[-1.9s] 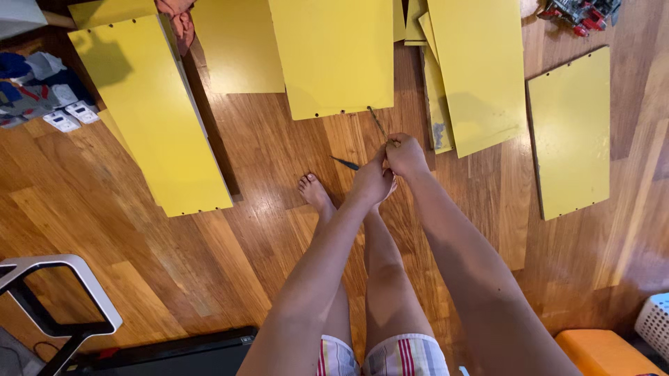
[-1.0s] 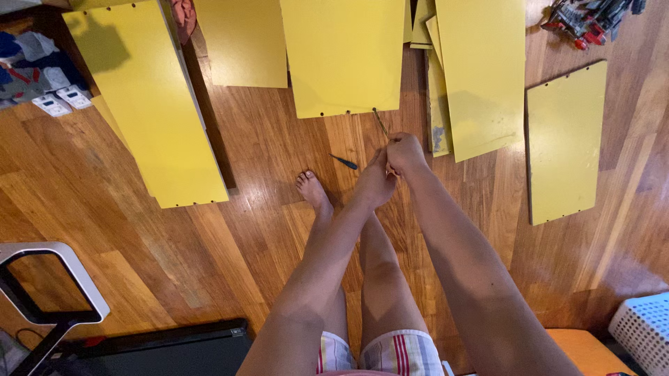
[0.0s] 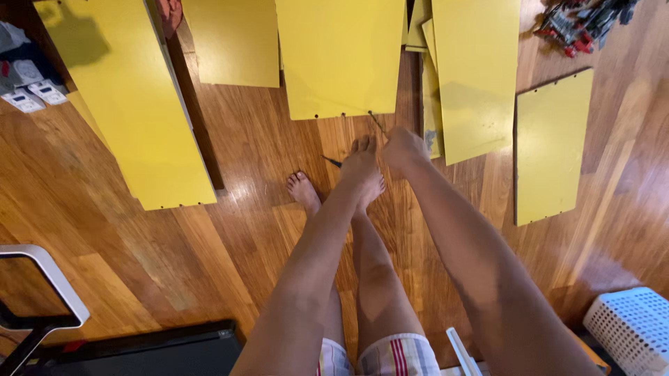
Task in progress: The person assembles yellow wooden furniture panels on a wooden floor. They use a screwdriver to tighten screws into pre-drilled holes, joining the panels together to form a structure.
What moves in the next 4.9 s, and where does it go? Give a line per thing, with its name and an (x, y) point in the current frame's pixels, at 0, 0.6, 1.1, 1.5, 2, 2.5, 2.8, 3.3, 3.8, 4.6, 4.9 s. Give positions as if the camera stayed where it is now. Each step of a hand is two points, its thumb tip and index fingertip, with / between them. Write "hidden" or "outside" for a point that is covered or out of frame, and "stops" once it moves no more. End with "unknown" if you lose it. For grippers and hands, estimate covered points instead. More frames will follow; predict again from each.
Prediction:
left hand: (374, 165)/(372, 135) (384, 169)/(374, 135) (386, 145)/(385, 140) (385, 139)/(386, 135) (386, 139)/(387, 131) (386, 139)/(387, 122) (384, 141)/(389, 126) (386, 146)/(388, 130) (381, 144)/(386, 133) (379, 145)/(381, 134) (379, 140)/(380, 137)

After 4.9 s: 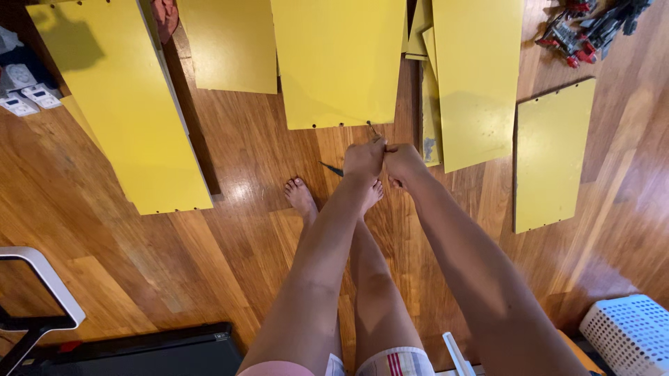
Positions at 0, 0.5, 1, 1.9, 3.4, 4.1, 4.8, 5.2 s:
left hand: (379, 150)/(381, 146) (384, 153)/(385, 141) (384, 151)/(382, 145) (388, 155)/(385, 147) (392, 155)/(387, 138) (347, 141)/(332, 118) (342, 162)/(332, 124) (340, 160)/(333, 124)
right hand: (388, 155)/(379, 155) (387, 158)/(386, 163) (394, 156)/(391, 148) (394, 162)/(391, 157) (392, 152)/(390, 147) (399, 165)/(399, 148) (396, 158)/(396, 152) (406, 153)/(396, 149)

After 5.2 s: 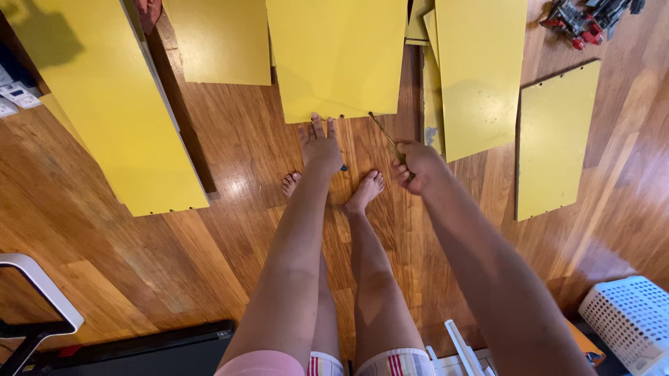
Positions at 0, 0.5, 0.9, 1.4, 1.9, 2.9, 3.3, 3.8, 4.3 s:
green-handled screwdriver: (394, 146) (392, 147) (393, 146) (393, 139) (391, 136) (388, 136) (440, 159) (389, 141) (380, 127)
small dark-handled screwdriver: (344, 167) (344, 167) (344, 167) (344, 167) (344, 167) (344, 167) (344, 167) (344, 167) (357, 180)
left hand: (338, 155)/(329, 118) (338, 157)/(329, 117) (338, 156)/(328, 117) (337, 158)/(329, 118) (335, 156)/(327, 117) (336, 151)/(329, 112) (334, 137)/(326, 108) (333, 167)/(334, 158) (342, 170)/(345, 166)
right hand: (405, 147)/(395, 143) (402, 154)/(397, 148) (401, 147)/(394, 144) (402, 144)/(394, 139) (398, 145)/(394, 148) (397, 156)/(393, 142) (436, 168)/(442, 157) (385, 158)/(393, 146) (378, 137)/(386, 125)

